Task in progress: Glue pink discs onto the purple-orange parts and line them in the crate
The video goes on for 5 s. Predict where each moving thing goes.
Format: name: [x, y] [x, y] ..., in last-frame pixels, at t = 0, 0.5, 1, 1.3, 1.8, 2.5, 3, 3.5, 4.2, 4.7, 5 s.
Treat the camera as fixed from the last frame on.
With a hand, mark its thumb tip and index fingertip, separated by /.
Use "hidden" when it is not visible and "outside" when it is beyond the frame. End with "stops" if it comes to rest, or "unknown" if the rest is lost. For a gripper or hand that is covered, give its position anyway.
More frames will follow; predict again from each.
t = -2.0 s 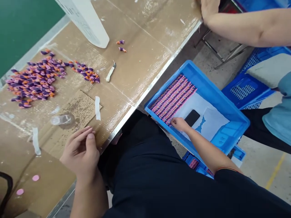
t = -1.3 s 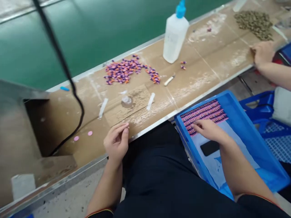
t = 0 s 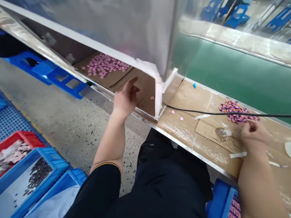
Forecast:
pink disc: [152, 97] [152, 102] [150, 110] [149, 116] [197, 138] [206, 139] [212, 139] [210, 140] [215, 143] [214, 142] [222, 143]
purple-orange part: hidden [251, 132] [230, 131] [228, 130] [227, 130] [221, 147] [219, 143] [216, 143] [216, 144] [214, 143] [223, 143]
right hand: [244, 125]/[244, 120] [250, 133]/[251, 133] [233, 132]/[228, 132] [230, 131]/[225, 133] [232, 132]/[227, 132] [227, 148]/[219, 146] [223, 146]/[218, 143] [215, 146]/[218, 144] [215, 147]/[216, 145] [214, 147]/[216, 145] [225, 147]/[225, 145]

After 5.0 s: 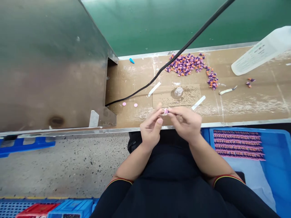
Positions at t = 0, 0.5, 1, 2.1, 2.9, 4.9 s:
pink disc: [165, 112] [180, 113] [232, 122] [211, 157] hidden hidden
purple-orange part: [166, 111] [181, 113] [235, 121] [212, 157] hidden hidden
left hand: [159, 119]/[160, 110] [154, 109]/[156, 107] [172, 111]/[172, 111] [203, 109]/[197, 108] [139, 120]/[140, 119] unknown
right hand: [170, 114]/[166, 112] [185, 113]/[174, 110] [237, 123]/[234, 121] [214, 158]/[209, 157] [222, 100]/[219, 97] [180, 90]/[179, 92]

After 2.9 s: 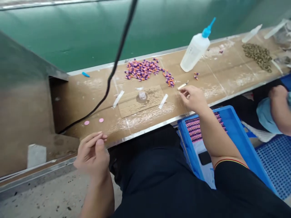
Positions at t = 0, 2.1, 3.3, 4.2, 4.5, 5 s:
purple-orange part: hidden [140, 96] [122, 126] [126, 126] [122, 127] [122, 127]
right hand: [180, 96]/[178, 94] [142, 96]/[143, 97] [125, 126]/[123, 126] [127, 127]/[125, 126] [126, 128]/[119, 129] [125, 129]/[118, 130]

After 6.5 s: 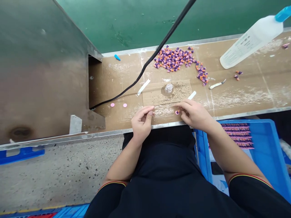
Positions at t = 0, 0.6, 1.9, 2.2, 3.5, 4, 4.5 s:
pink disc: [177, 113] [237, 143] [213, 151] hidden hidden hidden hidden
purple-orange part: [178, 112] [239, 143] [215, 151] hidden hidden hidden hidden
left hand: [152, 111]/[155, 109] [181, 112]/[182, 111] [181, 116]/[181, 115] [137, 116]/[137, 115] unknown
right hand: [180, 111]/[173, 110] [234, 141]/[233, 141] [215, 151]/[211, 151] [214, 116]/[210, 117] [199, 81]/[202, 80] [195, 75]/[191, 73] [188, 75]/[183, 71]

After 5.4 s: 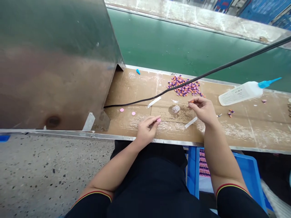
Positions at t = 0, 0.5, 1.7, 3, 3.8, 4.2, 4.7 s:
pink disc: [159, 121] [157, 121] [154, 119] [163, 125] [167, 125] [173, 124] [176, 129]
purple-orange part: [191, 101] [183, 106] [175, 109] [164, 126] [169, 126] [175, 125] [177, 129]
left hand: [160, 121]/[162, 118] [157, 121]/[161, 118] [155, 120]/[157, 117] [163, 127]/[162, 124] [168, 129]/[168, 126] [162, 123]/[161, 118] [157, 121]/[156, 120]
right hand: [188, 104]/[187, 103] [183, 106]/[182, 105] [178, 109]/[176, 110] [166, 128]/[165, 126] [169, 129]/[168, 127] [176, 127]/[172, 126] [178, 129]/[173, 127]

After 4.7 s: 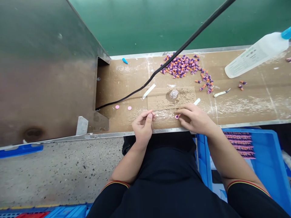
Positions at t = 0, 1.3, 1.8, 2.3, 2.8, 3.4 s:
white glue bottle with blue nozzle: [257, 55] [257, 55] [257, 55] [257, 55] [201, 105] [188, 123]
pink disc: [176, 117] [210, 158] [211, 160] hidden hidden hidden
purple-orange part: [178, 116] [211, 158] [212, 159] hidden hidden hidden
left hand: [151, 113]/[152, 111] [189, 115]/[185, 112] [185, 114]/[183, 113] [170, 121]/[174, 121] [163, 122]/[167, 122] [160, 122]/[165, 123]
right hand: [179, 116]/[173, 115] [211, 160]/[208, 159] [215, 160]/[210, 159] [243, 73]/[269, 62] [198, 106]/[200, 98] [182, 121]/[183, 118]

